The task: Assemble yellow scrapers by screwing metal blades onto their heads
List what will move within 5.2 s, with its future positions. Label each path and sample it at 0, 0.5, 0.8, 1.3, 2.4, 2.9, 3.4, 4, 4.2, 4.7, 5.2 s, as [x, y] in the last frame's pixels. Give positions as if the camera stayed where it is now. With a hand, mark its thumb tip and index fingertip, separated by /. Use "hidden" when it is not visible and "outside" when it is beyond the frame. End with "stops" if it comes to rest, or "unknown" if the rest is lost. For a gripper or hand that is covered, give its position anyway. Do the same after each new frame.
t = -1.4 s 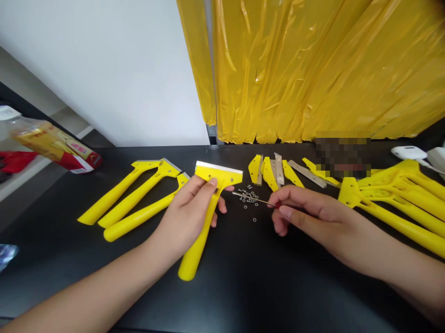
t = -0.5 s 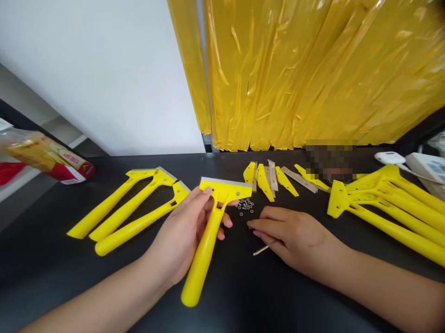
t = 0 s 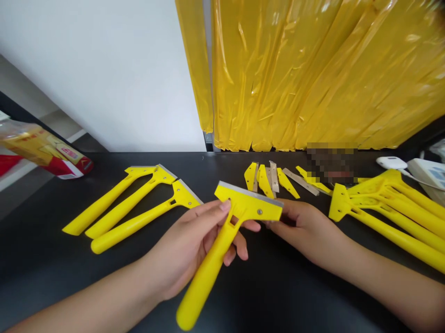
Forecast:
yellow scraper with blade: [221, 245] [233, 275] [239, 286] [238, 280] [217, 249] [219, 246] [212, 229] [210, 230] [205, 228] stops
small red-handled screwdriver: [279, 230] [293, 210] [291, 215] [291, 216] [389, 251] [324, 218] [290, 201] [284, 186] [284, 187] [294, 194] [276, 209]
left hand: [232, 201]/[246, 219] [259, 239]/[271, 249] [273, 259]/[277, 273] [271, 256]/[268, 269] [239, 209]/[232, 218] [238, 207]/[234, 213] [223, 192]/[224, 196] [217, 190]/[220, 197] [211, 189]/[214, 190] [214, 189]/[214, 190] [215, 187]/[216, 191]
right hand: [264, 221]/[266, 230] [265, 221]/[269, 232] [263, 229]/[265, 244] [266, 235]/[265, 245] [312, 293]/[281, 298] unknown

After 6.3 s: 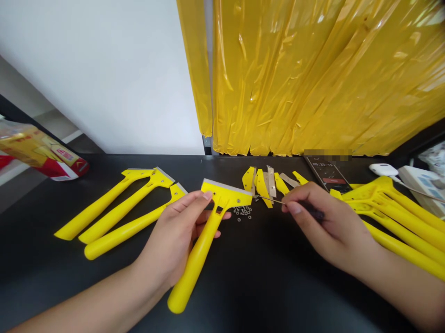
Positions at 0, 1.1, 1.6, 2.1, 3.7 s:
yellow scraper with blade: [206, 237] [221, 266] [221, 266] [222, 267] [228, 284]
small red-handled screwdriver: [291, 205] [296, 224] [296, 227] [297, 233] hidden
small silver screw: [256, 196] [242, 221] [242, 221] [243, 222] [249, 245]
left hand: [217, 196]/[217, 198] [242, 217]/[247, 229] [243, 217]/[248, 229] [244, 219]/[249, 227] [256, 241]/[254, 259]
right hand: [286, 207]/[287, 208] [303, 224]/[299, 229] [303, 230]/[299, 235] [301, 241]/[298, 243] unknown

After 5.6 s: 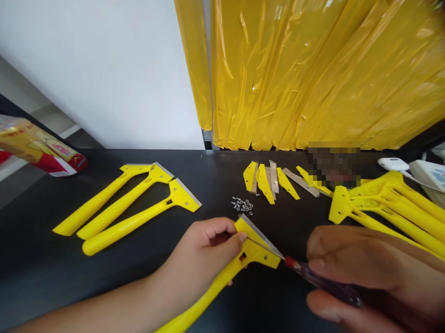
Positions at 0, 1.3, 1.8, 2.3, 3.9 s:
yellow scraper with blade: [222, 279] [223, 276] [223, 276] [221, 261] hidden
small red-handled screwdriver: [299, 267] hidden hidden [286, 233] [280, 245]
small silver screw: [245, 237] [245, 236] [244, 235] [240, 211] hidden
left hand: [252, 234]/[249, 250] [252, 232]/[249, 250] [252, 232]/[249, 250] [243, 224]/[244, 219] unknown

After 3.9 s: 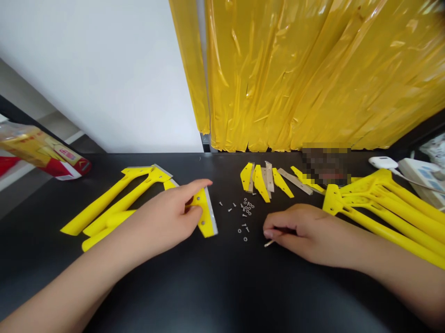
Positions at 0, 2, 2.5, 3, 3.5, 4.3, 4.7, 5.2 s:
yellow scraper with blade: hidden [169, 200] [174, 197] [162, 183] [148, 199] stops
small red-handled screwdriver: [275, 240] [272, 222] [271, 223] [355, 198] hidden hidden hidden [291, 174]
yellow scraper handle: [369, 228] [369, 228] [369, 228] [376, 226] [320, 224] [204, 219] [211, 229] [215, 231]
metal scraper blade: [296, 181] [296, 181] [296, 181] [296, 181] [296, 181] [296, 181] [287, 173] [288, 174]
yellow scraper with blade: [104, 236] hidden [131, 201] [115, 207] [114, 218] stops
yellow scraper with blade: [127, 200] [127, 200] [115, 209] [101, 203] [109, 200] stops
right hand: [269, 233]/[275, 243] [264, 217]/[285, 228] [266, 218]/[279, 229] [344, 200]/[346, 194] unknown

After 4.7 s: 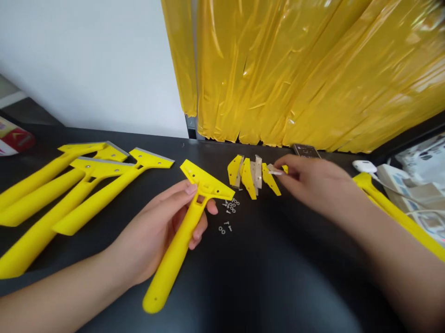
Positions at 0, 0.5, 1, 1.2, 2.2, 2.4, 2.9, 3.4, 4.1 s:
yellow scraper handle: [184, 235] [188, 237] [192, 239] [188, 244] [186, 262] [184, 267] [183, 271] [177, 276] [178, 274]
metal scraper blade: [277, 170] [276, 171] [270, 164] [252, 189] [231, 217] [231, 220] [229, 220] [226, 227] [224, 221]
left hand: [201, 187]/[209, 198] [204, 193]/[212, 203] [207, 197]/[213, 209] [212, 201]/[218, 213] [229, 223]/[227, 242] [230, 225]/[226, 243] [229, 226]/[225, 246] [226, 224]/[223, 243] [226, 222]/[217, 239]
right hand: [275, 176]/[274, 174] [277, 175]/[283, 176] [276, 168]/[274, 166] [260, 191]/[252, 194] [229, 220]/[245, 237] [229, 221]/[243, 240] [228, 223]/[245, 241] [226, 232]/[246, 247] [251, 202]/[245, 207]

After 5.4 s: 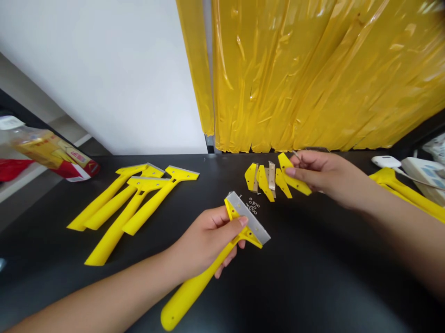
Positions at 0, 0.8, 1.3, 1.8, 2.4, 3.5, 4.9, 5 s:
small red-handled screwdriver: hidden [255, 209] [258, 197] [262, 200] [262, 200] [263, 202] [278, 200] [274, 203]
yellow scraper handle: [218, 258] [220, 263] [219, 260] [220, 261] [220, 260] [219, 259] [248, 242] [253, 252]
metal scraper blade: [249, 217] [251, 218] [249, 212] [250, 212] [251, 213] [249, 209] [270, 237] [275, 251]
yellow plastic clamp plate: [293, 174] [248, 216] [247, 216] [248, 217] [248, 218] [244, 216] [262, 242] [270, 257]
left hand: [249, 216]/[245, 233] [244, 206]/[248, 229] [242, 202]/[244, 228] [248, 210]/[246, 225] [245, 206]/[246, 227] [244, 208]/[243, 226] [243, 246]/[254, 231] [245, 251]/[259, 235]
right hand: [283, 173]/[290, 179] [239, 222]/[242, 216] [248, 211]/[255, 219] [247, 214]/[255, 218] [247, 216]/[256, 219] [252, 215]/[261, 223] [256, 206]/[270, 231] [252, 215]/[270, 234]

